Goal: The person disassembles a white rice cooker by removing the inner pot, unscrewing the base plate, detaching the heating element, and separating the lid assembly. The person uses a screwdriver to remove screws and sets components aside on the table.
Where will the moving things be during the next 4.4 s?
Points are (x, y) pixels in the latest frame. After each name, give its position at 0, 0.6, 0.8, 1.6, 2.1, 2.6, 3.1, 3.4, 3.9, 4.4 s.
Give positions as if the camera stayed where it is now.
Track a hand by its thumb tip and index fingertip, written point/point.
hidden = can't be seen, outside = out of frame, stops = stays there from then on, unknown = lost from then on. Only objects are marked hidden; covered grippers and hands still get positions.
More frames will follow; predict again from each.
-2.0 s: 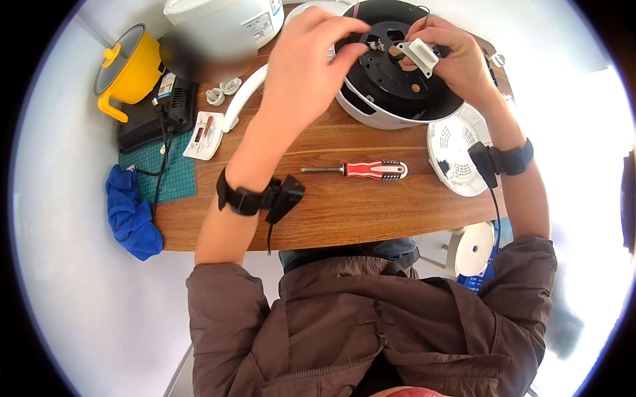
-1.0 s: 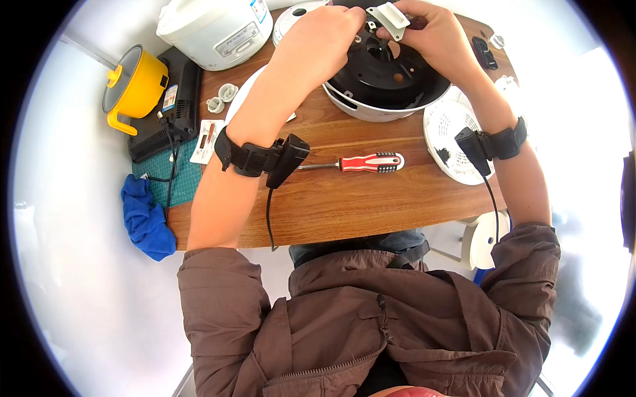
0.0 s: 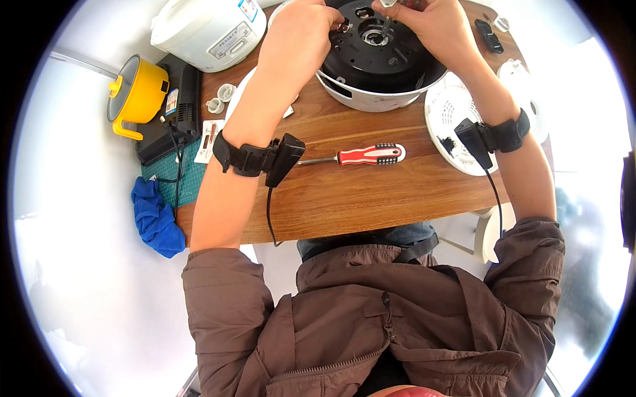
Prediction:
round metal heating plate with switch bracket: (376, 32) (371, 32) (367, 29) (371, 29) (378, 24) (385, 24) (372, 12) (371, 13) (373, 16) (374, 26)
left hand: (331, 25)/(337, 20) (328, 25)/(330, 21) (334, 24)/(335, 18) (319, 20)/(325, 12) (367, 35)/(377, 6) (369, 28)/(380, 12) (347, 10)/outside (341, 13)/outside (345, 13)/(365, 0) (343, 23)/(365, 14)
right hand: (385, 8)/outside (370, 6)/outside (369, 9)/outside (380, 30)/(380, 19) (377, 27)/(382, 12) (387, 29)/(385, 10) (398, 9)/outside (396, 8)/outside (392, 17)/(375, 5) (419, 10)/outside

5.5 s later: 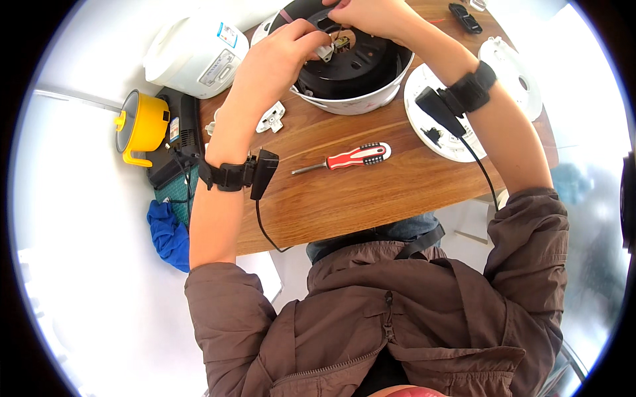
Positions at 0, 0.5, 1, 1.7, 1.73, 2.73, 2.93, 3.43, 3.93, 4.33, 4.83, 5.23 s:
white rice cooker body with black interior: (350, 58) (347, 60) (346, 56) (349, 56) (349, 57) (341, 67) (340, 67) (330, 60) (336, 48) (367, 29) (467, 19) (481, 44)
round metal heating plate with switch bracket: (335, 46) (332, 48) (340, 41) (348, 38) (348, 39) hidden hidden hidden hidden (341, 97) (345, 90) (347, 89)
left hand: (309, 55)/(325, 43) (312, 55)/(324, 43) (325, 45)/(329, 34) (342, 39)/(336, 34) (343, 38)/(337, 34) (325, 43)/(312, 43) (320, 43)/(306, 43) (324, 30)/(307, 31) (223, 42)/(217, 29) (222, 63)/(235, 50) (329, 106)/(302, 85) (323, 109)/(308, 99)
right hand: (338, 13)/(334, 7) (348, 33)/(346, 32) (384, 16)/outside (399, 34)/(382, 12) (399, 33)/(382, 11) (388, 26)/(374, 7) (383, 26)/(369, 6) (383, 12)/outside (407, 10)/outside (446, 5)/outside (476, 48)/(490, 43) (521, 79)/(510, 61)

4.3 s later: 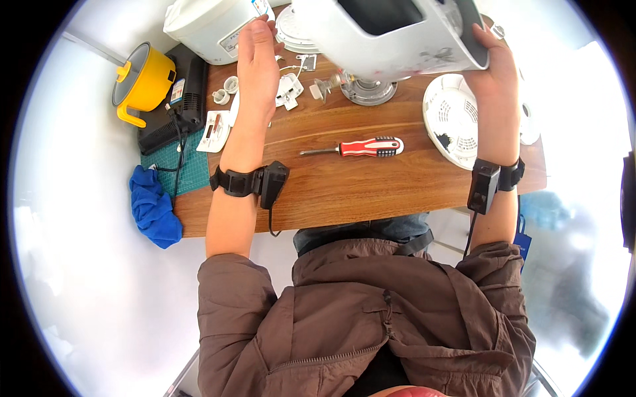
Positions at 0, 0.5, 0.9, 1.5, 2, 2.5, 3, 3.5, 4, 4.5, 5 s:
white rice cooker body with black interior: (397, 32) (491, 44) (497, 68) (499, 82) (498, 71) (491, 66) (513, 65) (502, 58) (516, 67) (479, 46) outside
round metal heating plate with switch bracket: (366, 87) (368, 82) (367, 83) (367, 88) (339, 43) (301, 24) (393, 21) (402, 23) (400, 25) (410, 14) hidden
left hand: (259, 25)/(269, 18) (349, 95)/(325, 69) (339, 97)/(326, 85) (337, 91)/(327, 82) (302, 65)/(307, 54) (290, 54)/(295, 36) (371, 16)/(356, 11) (388, 18)/(379, 13) (384, 28)/(371, 15) outside outside
right hand: (476, 27)/(469, 18) (495, 70)/(507, 68) (527, 105)/(520, 88) (520, 116)/(515, 108) (525, 115)/(518, 105) (520, 119)/(516, 106) (517, 106)/(517, 99) (535, 110)/(528, 98) (536, 119)/(534, 105) (511, 96)/(507, 79) (451, 28)/(460, 13)

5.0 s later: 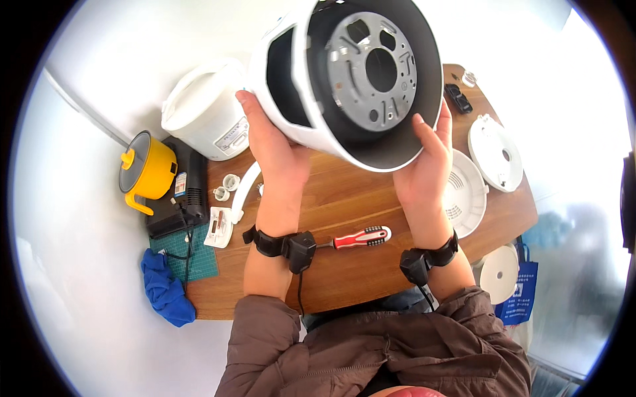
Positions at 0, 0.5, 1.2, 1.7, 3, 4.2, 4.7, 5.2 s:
white rice cooker body with black interior: (353, 79) (306, 84) (312, 95) (315, 96) (325, 94) (327, 88) (332, 85) (333, 91)
left hand: (239, 95)/(273, 69) (218, 102)/(239, 74) (227, 103)/(253, 83) (229, 101)/(257, 82) (241, 101)/(258, 79) (194, 112)/(230, 80) (269, 96)/(250, 67) (290, 101)/(253, 57)
right hand: (423, 116)/(430, 91) (420, 58)/(380, 38) (434, 61)/(381, 44) (441, 61)/(389, 41) (435, 53)/(394, 51) (432, 45)/(404, 33) (397, 77)/(399, 26) (402, 86)/(404, 22)

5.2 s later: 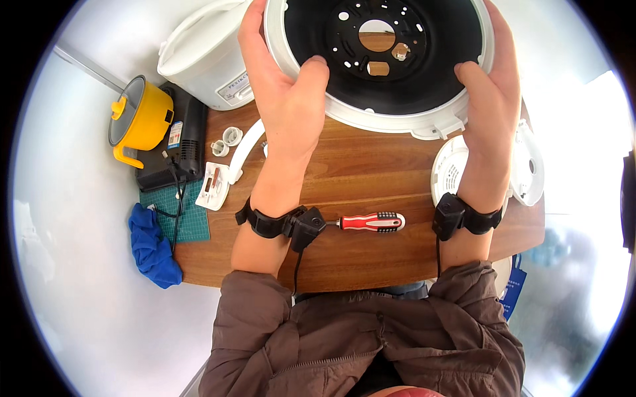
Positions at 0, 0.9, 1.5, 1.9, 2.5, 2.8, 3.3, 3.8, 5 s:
white rice cooker body with black interior: (380, 52) (429, 62) (422, 95) (400, 112) (395, 130) (401, 130) (397, 121) stops
white vented plastic base cover: (452, 175) (452, 175) (452, 175) (452, 175) (452, 175) (474, 197) (478, 206) stops
left hand: (321, 52)/outside (242, 19)/outside (407, 189)/(431, 111) (394, 181)/(404, 142) (382, 179)/(390, 143) (386, 174)/(395, 147) (373, 174)/(383, 151) (380, 186)/(390, 161) (376, 184)/(383, 157)
right hand: (465, 69)/outside (504, 67)/(505, 32) (478, 100)/(485, 58) (485, 154)/(489, 119) (459, 233)/(467, 213) (461, 245)/(480, 220) (458, 251)/(500, 226) (451, 254)/(499, 226) (447, 249)/(476, 226)

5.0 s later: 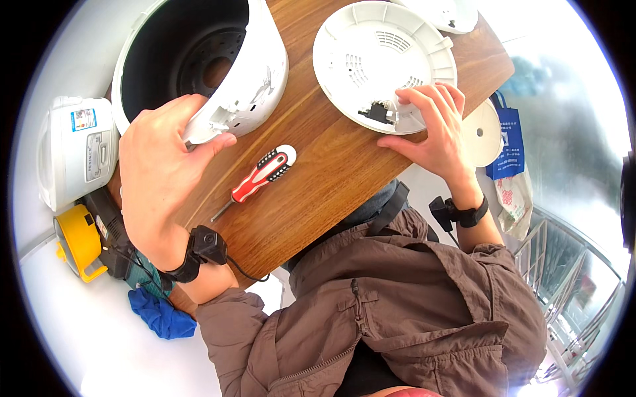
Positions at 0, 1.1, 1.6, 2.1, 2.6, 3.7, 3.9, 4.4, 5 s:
white rice cooker body with black interior: (201, 66) (199, 79) stops
white vented plastic base cover: (384, 67) outside hidden hidden hidden hidden hidden hidden hidden
left hand: (222, 143)/(205, 114) (184, 119)/(146, 54) (57, 126)/(69, 89) (48, 139)/(61, 104) (56, 131)/(59, 113) (55, 130)/(54, 113) (54, 127)/(56, 108) (38, 145)/(57, 110) (38, 150)/(55, 121)

